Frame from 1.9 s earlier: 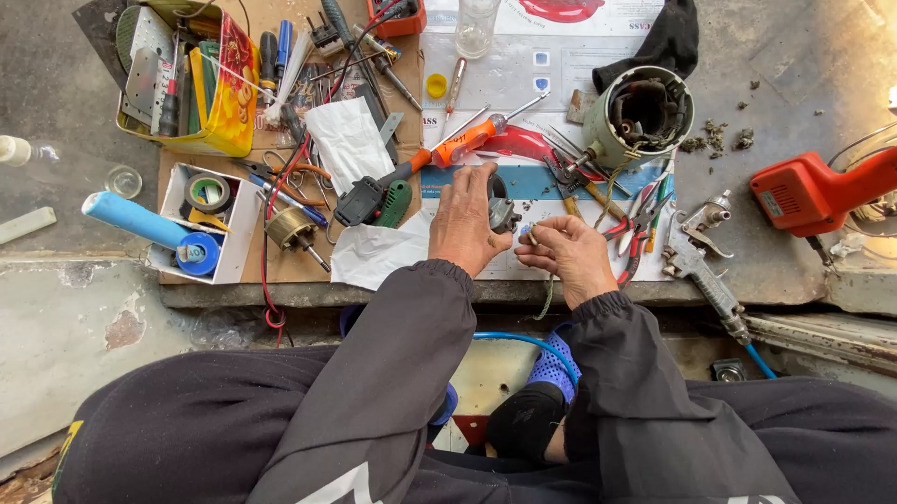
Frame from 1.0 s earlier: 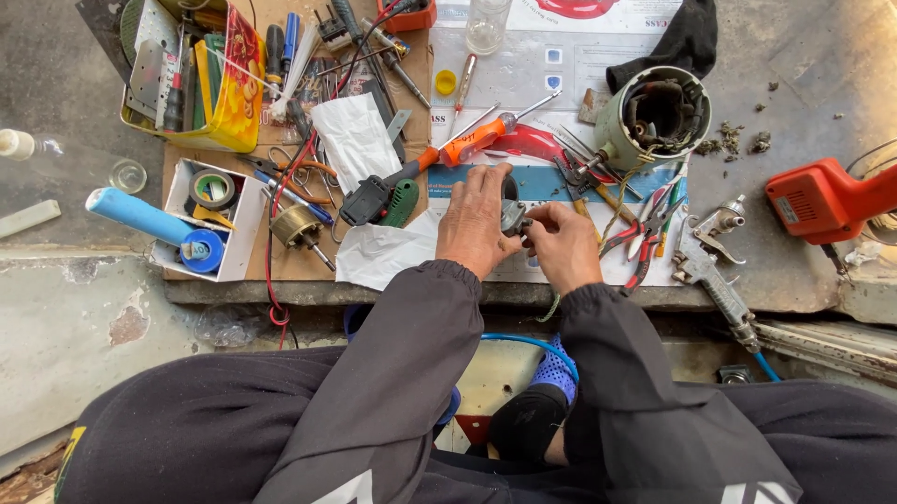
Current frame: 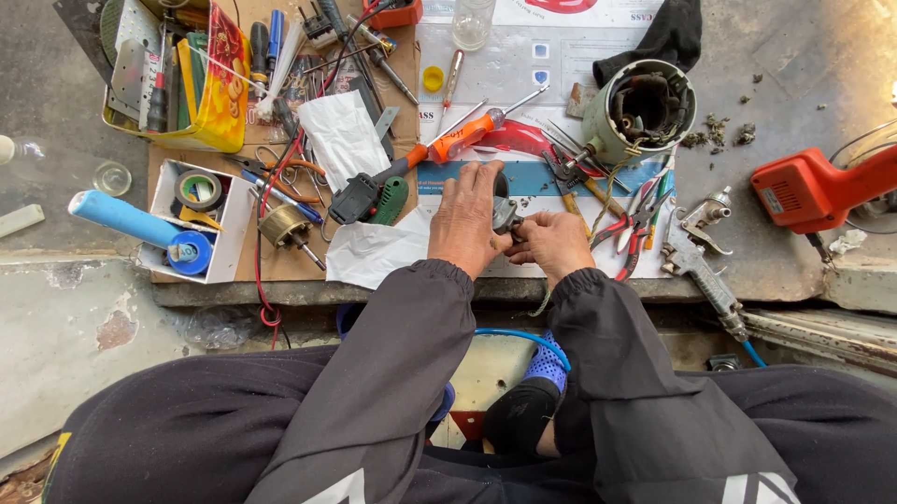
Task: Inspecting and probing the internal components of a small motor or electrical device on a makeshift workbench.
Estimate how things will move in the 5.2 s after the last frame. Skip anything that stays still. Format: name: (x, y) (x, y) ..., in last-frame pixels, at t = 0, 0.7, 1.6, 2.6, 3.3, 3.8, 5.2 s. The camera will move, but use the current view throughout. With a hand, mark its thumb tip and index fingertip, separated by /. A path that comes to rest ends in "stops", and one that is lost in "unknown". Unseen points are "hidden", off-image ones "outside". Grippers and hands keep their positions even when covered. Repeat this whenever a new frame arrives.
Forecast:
round grey metal motor end cap: (502, 204) (501, 206) (499, 205) (473, 214) (469, 209) (467, 211) (501, 217)
small carbon brush with brass clip: (516, 225) (515, 227) (514, 222) (513, 209) (482, 214) (480, 215) (564, 206)
left hand: (498, 232)/(498, 162) (499, 234)/(497, 164) (498, 231)/(497, 162) (483, 238)/(463, 176) (477, 235)/(480, 206) (472, 236)/(478, 206) (514, 235)/(488, 210)
right hand: (521, 230)/(513, 229) (520, 227)/(518, 230) (513, 220)/(513, 220) (518, 218)/(518, 207) (491, 220)/(486, 213) (489, 222)/(485, 214) (569, 214)/(572, 201)

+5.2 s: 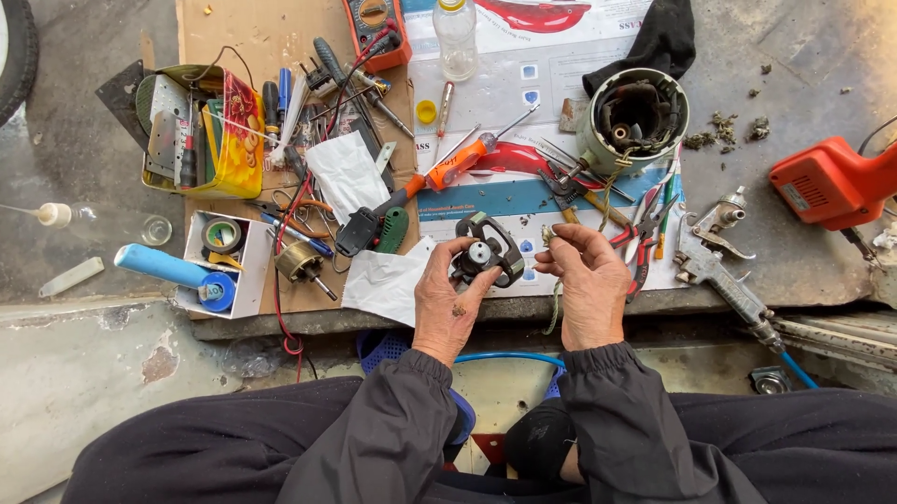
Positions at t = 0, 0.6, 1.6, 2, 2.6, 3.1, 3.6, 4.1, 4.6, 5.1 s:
small carbon brush with brass clip: (548, 235) (533, 250) (542, 235) (522, 254) (552, 263) (534, 250) (526, 232) (531, 230) (517, 236) (509, 246)
left hand: (500, 269)/(474, 246) (513, 256)/(492, 228) (510, 276)/(487, 239) (513, 273)/(488, 240) (514, 272)/(487, 238) (513, 272)/(488, 238) (513, 271)/(487, 238) (511, 272)/(489, 236) (504, 287)/(465, 222) (494, 291)/(467, 222)
right hand: (553, 243)/(556, 230) (535, 263)/(539, 246) (546, 237)/(546, 240) (524, 259)/(523, 255) (552, 273)/(556, 269) (534, 258)/(539, 261) (527, 240)/(532, 244) (531, 246)/(538, 246) (521, 240)/(521, 235) (519, 254)/(514, 250)

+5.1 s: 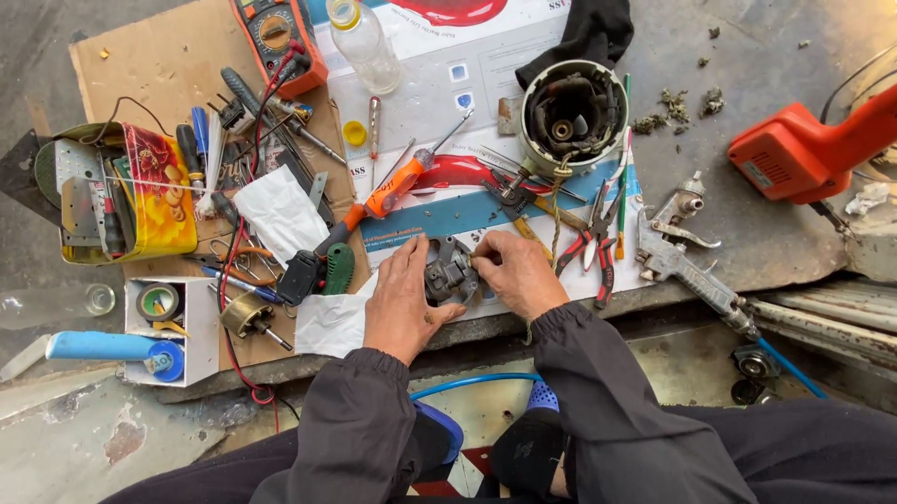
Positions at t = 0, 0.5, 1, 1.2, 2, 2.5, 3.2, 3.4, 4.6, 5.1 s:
small carbon brush with brass clip: (469, 258) (457, 245) (472, 241) (469, 246) (458, 279) (460, 278) (465, 285) (474, 289) (487, 276) (455, 264)
left hand: (461, 307)/(423, 238) (460, 309)/(424, 239) (438, 317)/(432, 230) (482, 312)/(404, 247) (457, 313)/(423, 236) (454, 311)/(429, 236) (453, 313)/(432, 239) (451, 314)/(433, 240) (456, 321)/(440, 243) (450, 320)/(441, 244)
right hand: (481, 265)/(476, 261) (466, 243)/(464, 245) (479, 250)/(480, 246) (475, 251)/(475, 251) (465, 282)/(465, 279) (466, 286)/(465, 284) (473, 289)/(474, 289) (477, 292)/(481, 291) (492, 282)/(496, 279) (461, 269)/(462, 268)

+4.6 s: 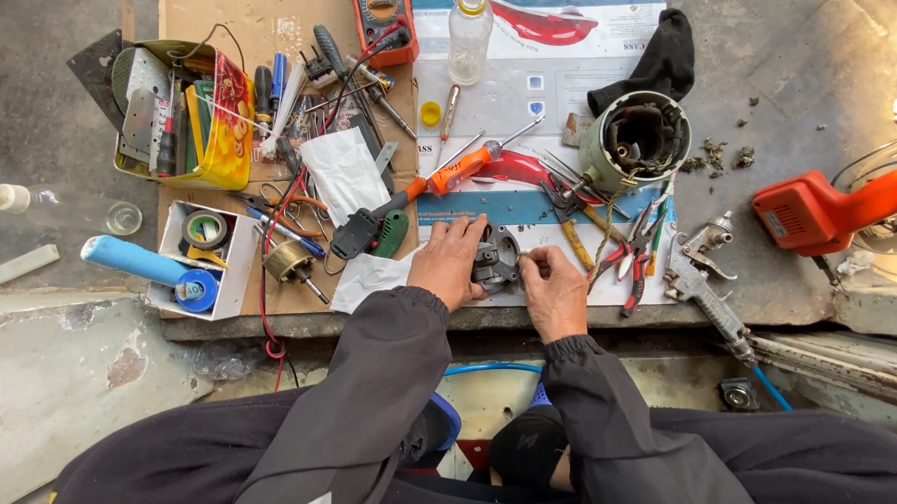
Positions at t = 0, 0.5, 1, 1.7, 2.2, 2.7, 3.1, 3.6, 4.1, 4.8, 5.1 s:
small carbon brush with brass clip: (519, 258) (498, 237) (508, 231) (510, 240) (495, 219) (510, 233) (512, 233) (502, 236) (505, 248) (505, 258) (508, 258)
left hand: (480, 294)/(482, 218) (475, 292)/(482, 219) (471, 283)/(480, 203) (486, 263)/(459, 211) (483, 271)/(467, 214) (489, 270)/(471, 203) (485, 265)/(479, 213) (478, 266)/(485, 217) (476, 260)/(497, 218) stops
right hand: (522, 263)/(525, 262) (502, 243)/(504, 242) (511, 235)/(515, 237) (513, 246)/(515, 245) (504, 222)/(501, 220) (512, 242)/(516, 241) (518, 234)/(520, 232) (507, 245)/(505, 241) (508, 254)/(508, 250) (510, 263)/(511, 262) (515, 261)/(514, 259)

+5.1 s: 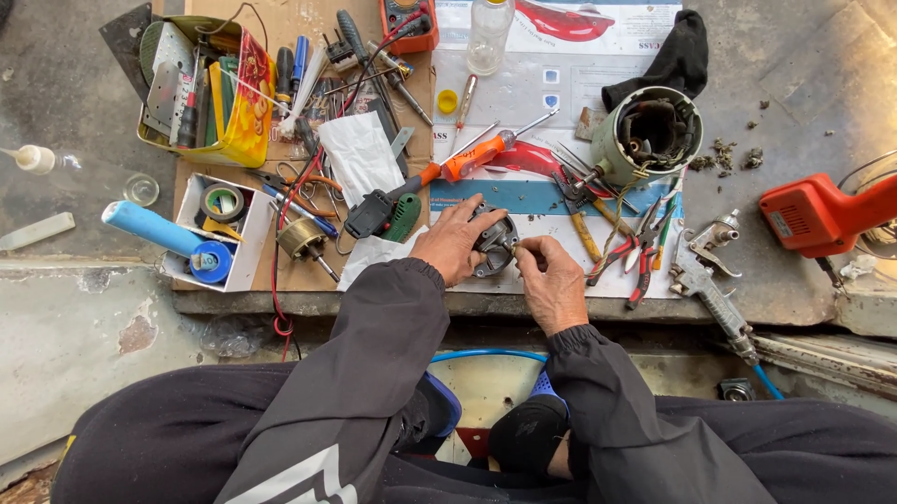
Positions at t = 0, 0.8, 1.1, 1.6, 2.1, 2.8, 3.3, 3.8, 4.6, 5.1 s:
small carbon brush with brass clip: (514, 248) (510, 245) (512, 243) (510, 239) (512, 237) (505, 240) (511, 238) (534, 246) (636, 164) (542, 149)
left hand: (481, 252)/(502, 213) (483, 251)/(501, 208) (490, 249)/(500, 210) (494, 249)/(502, 208) (494, 250)/(503, 210) (491, 250)/(499, 210) (497, 247)/(500, 208) (494, 252)/(499, 210) (498, 249)/(486, 206) (502, 237)/(468, 195)
right hand: (521, 252)/(519, 250) (513, 250)/(512, 250) (512, 250)/(515, 243) (509, 243)/(513, 240) (516, 244)/(515, 240) (513, 246)/(511, 245) (518, 241)/(521, 240) (540, 249)/(536, 250) (659, 190)/(645, 162) (553, 172)/(557, 138)

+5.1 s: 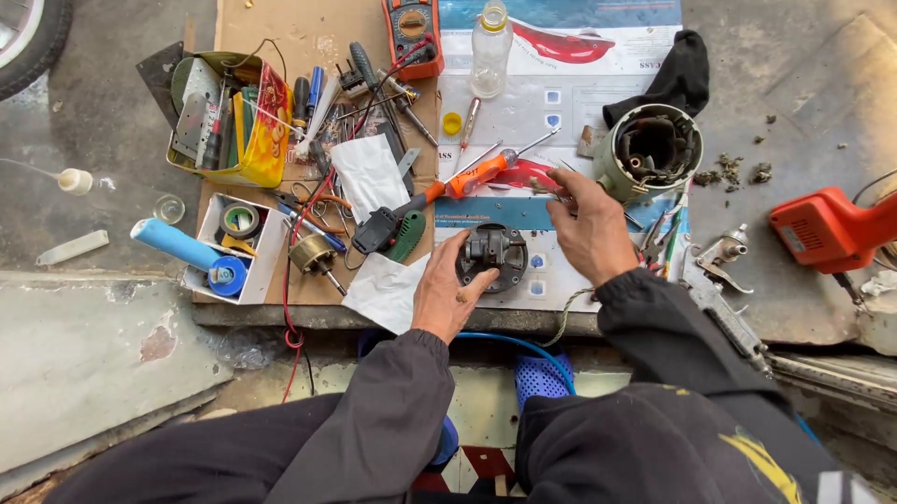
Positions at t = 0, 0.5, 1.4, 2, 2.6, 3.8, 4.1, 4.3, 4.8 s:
round grey metal motor end cap: (492, 258) (483, 276) (486, 289) (504, 276) (504, 259) (498, 264) (500, 266) (514, 271) (497, 262)
small carbon brush with brass clip: (537, 183) (517, 173) (517, 173) (517, 173) (517, 173) hidden hidden hidden hidden
left hand: (500, 270)/(467, 229) (500, 272)/(454, 243) (498, 314)/(466, 270) (490, 259)/(461, 239) (475, 245)/(513, 249) (447, 243)/(489, 240) (469, 254)/(502, 244) (476, 258)/(514, 255) (443, 242)/(498, 235)
right hand: (548, 206)/(550, 173) (523, 292)/(519, 281) (522, 298)/(519, 269) (514, 280)/(528, 269) (544, 280)/(527, 277) (327, 123)/(324, 115) (312, 107)/(302, 101) (318, 113)/(310, 103) (321, 112)/(317, 105)

